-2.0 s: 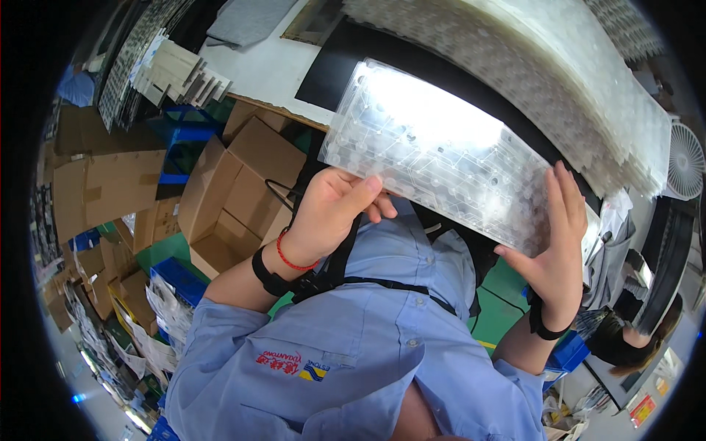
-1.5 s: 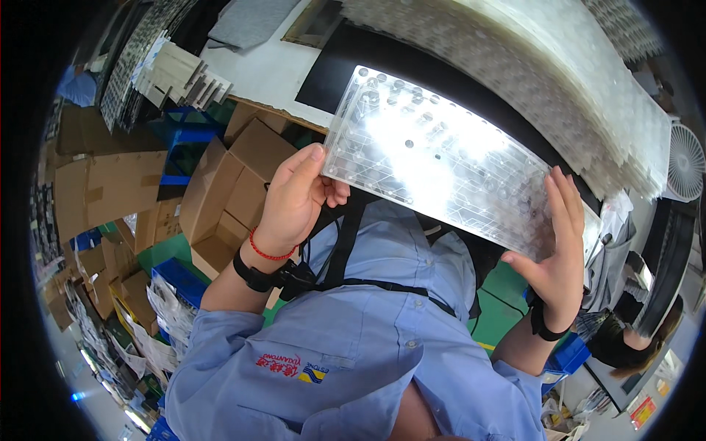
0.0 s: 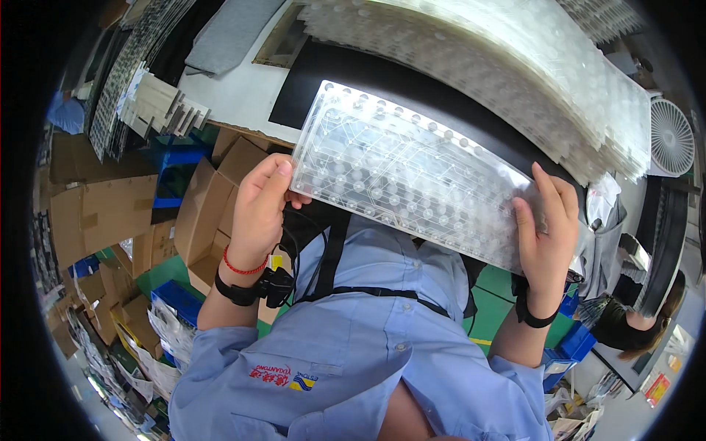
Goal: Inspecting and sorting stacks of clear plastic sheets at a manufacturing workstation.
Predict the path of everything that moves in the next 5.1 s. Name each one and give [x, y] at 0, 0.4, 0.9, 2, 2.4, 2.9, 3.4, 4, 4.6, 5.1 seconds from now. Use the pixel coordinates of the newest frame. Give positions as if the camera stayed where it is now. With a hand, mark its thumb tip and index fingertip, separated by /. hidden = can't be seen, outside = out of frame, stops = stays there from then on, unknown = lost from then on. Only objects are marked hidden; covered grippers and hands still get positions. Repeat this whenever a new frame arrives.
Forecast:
stack of clear plastic circuit sheets: [417, 171] [422, 176] [424, 166] [447, 176] [448, 178] [452, 177] [451, 175] [453, 182] [448, 175] [442, 173]
left hand: [282, 162]/[302, 173] [293, 170]/[310, 182] [309, 183]/[324, 175] [304, 162]/[301, 168] [294, 160]/[296, 169] [299, 152]/[301, 165] [301, 153]/[299, 167] [301, 163]/[294, 179] [290, 154]/[287, 168] [273, 149]/[277, 162]
right hand: [516, 205]/[533, 170] [548, 196]/[546, 177] [506, 217]/[543, 161] [584, 241]/[588, 231] [596, 248]/[594, 242] [603, 241]/[599, 236] [589, 235]/[593, 225] [597, 245]/[608, 233] [594, 238]/[607, 226] [588, 239]/[602, 226]

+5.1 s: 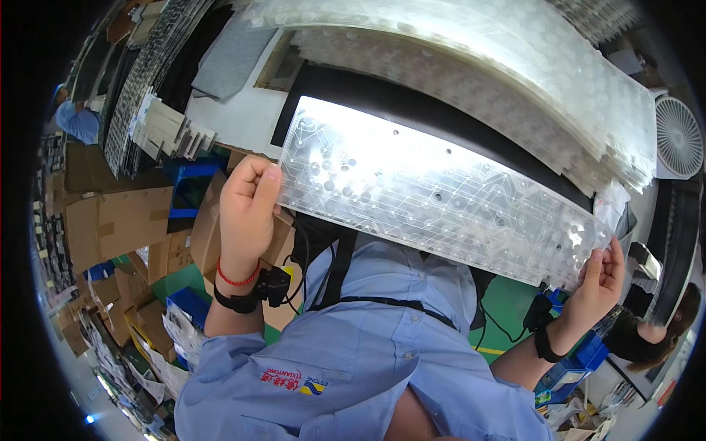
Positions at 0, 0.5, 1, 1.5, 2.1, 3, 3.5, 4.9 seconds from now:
stack of clear plastic circuit sheets: [441, 190] [437, 191] [439, 189] [452, 193] [450, 194] [448, 203] [456, 192] [456, 126]
left hand: [277, 170]/[282, 182] [265, 165]/[272, 179] [282, 169]/[296, 186] [317, 189]/[330, 194] [318, 197]/[331, 202] [301, 175]/[297, 147] [304, 146]/[283, 96] [281, 114]/[288, 90]
right hand: [596, 251]/[610, 237] [603, 255]/[617, 242] [586, 247]/[598, 232] [596, 246]/[604, 233] [580, 239]/[599, 225] [574, 244]/[607, 224] [592, 255]/[626, 233] [587, 236]/[619, 220]

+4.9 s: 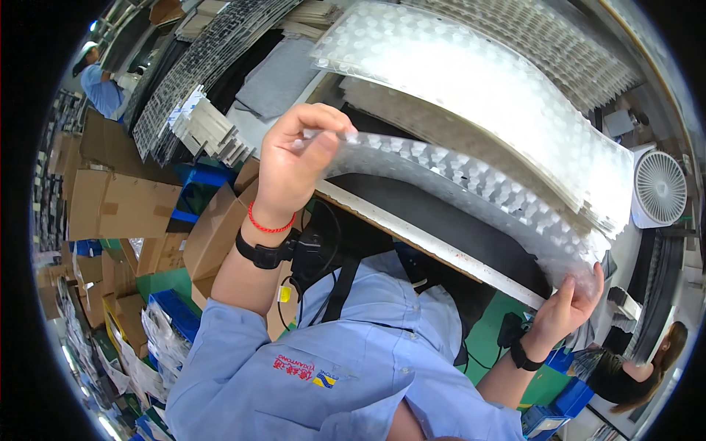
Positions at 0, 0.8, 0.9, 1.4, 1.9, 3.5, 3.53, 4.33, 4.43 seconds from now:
stack of clear plastic circuit sheets: [463, 180] [451, 193] [450, 199] [453, 211] [444, 222] [467, 240] [467, 241] [455, 225] [453, 220]
left hand: [332, 147]/[338, 128] [340, 175]/[326, 128] [343, 188]/[335, 145] [348, 158]/[345, 119] [377, 247]/[378, 170] [357, 225]/[369, 158] [360, 231]/[370, 159] [361, 234]/[361, 150] [362, 240]/[361, 153]
right hand: [567, 279]/[597, 265] [570, 286]/[594, 270] [567, 283]/[588, 268] [571, 269]/[591, 249] [535, 273]/[565, 243] [561, 274]/[578, 259] [562, 275]/[580, 260] [491, 302]/[537, 254] [472, 306]/[517, 253]

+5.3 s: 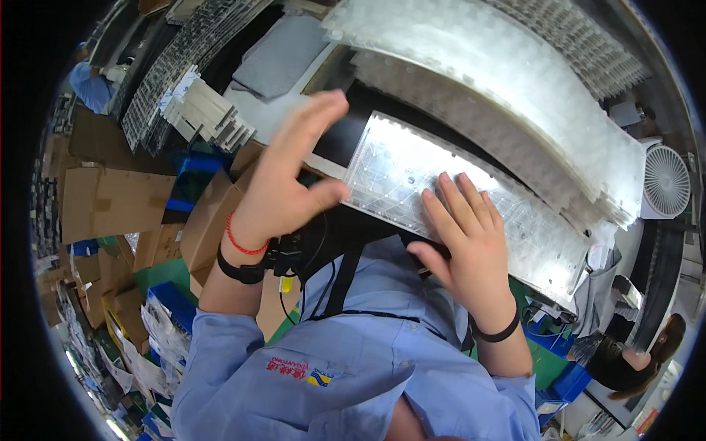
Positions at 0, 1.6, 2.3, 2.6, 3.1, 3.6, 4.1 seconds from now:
stack of clear plastic circuit sheets: [469, 204] [472, 210] [474, 208] [479, 201] [477, 212] [482, 209] [476, 211]
left hand: [358, 196]/[343, 105] [355, 211]/[350, 147] [354, 140]/[353, 118] [345, 137]/[339, 110] [357, 154]/[354, 142] [361, 160]/[363, 140] [358, 157]/[348, 131]
right hand: [419, 244]/[429, 196] [564, 275]/[588, 264] [589, 273]/[596, 262] [608, 282]/[618, 272] [596, 262]/[605, 252] [603, 282]/[608, 281] [601, 276]/[612, 266]

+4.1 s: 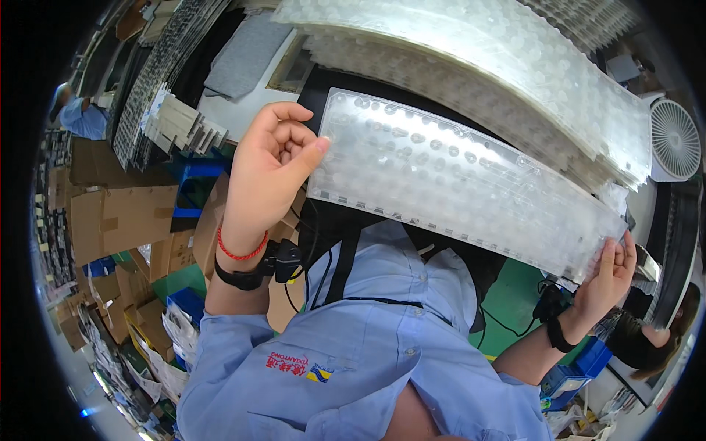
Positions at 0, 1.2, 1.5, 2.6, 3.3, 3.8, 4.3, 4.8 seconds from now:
stack of clear plastic circuit sheets: [461, 182] [455, 179] [456, 181] [458, 180] [479, 195] [486, 199] [483, 200] [494, 200]
left hand: [322, 142]/[311, 117] [353, 206]/[329, 120] [354, 211]/[330, 121] [359, 209]/[332, 109] [353, 208]/[336, 111] [341, 194]/[340, 114] [344, 194]/[339, 109] [332, 172]/[312, 103]
right hand: [613, 245]/[625, 234] [580, 239]/[602, 226] [585, 240]/[605, 227] [581, 234]/[607, 219] [586, 242]/[601, 227] [578, 244]/[595, 227] [540, 282]/[580, 210] [574, 260]/[613, 234]

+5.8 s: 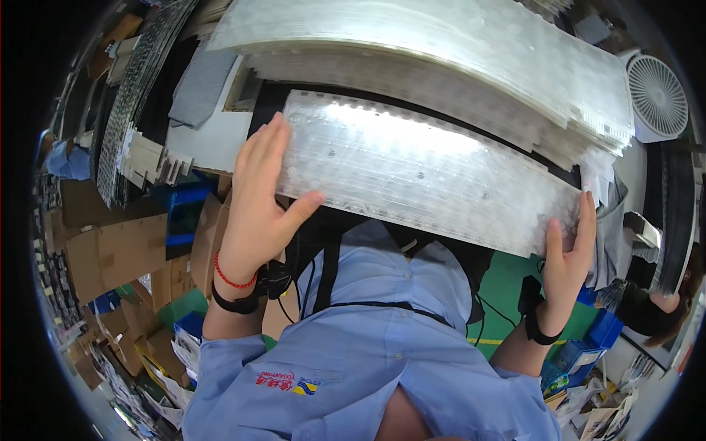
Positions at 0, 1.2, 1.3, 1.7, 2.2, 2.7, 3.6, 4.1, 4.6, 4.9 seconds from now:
thin batch of clear plastic sheets: hidden hidden hidden hidden [449, 30] [458, 146] [417, 181] [427, 183] [427, 178] [430, 185]
left hand: [318, 193]/[284, 125] [298, 220]/[317, 104] [312, 224]/[318, 110] [339, 202]/[329, 125] [245, 66]/[241, 9] [217, 138]/[245, 113] [260, 178]/[253, 145] [265, 173]/[260, 144] stops
right hand: [555, 223]/[583, 194] [535, 261]/[573, 181] [530, 259]/[579, 185] [535, 227]/[563, 184] [577, 225]/[595, 192] [627, 230]/[618, 194] [565, 233]/[578, 215] [591, 241]/[601, 224] [585, 219]/[594, 199] [591, 233]/[600, 214]

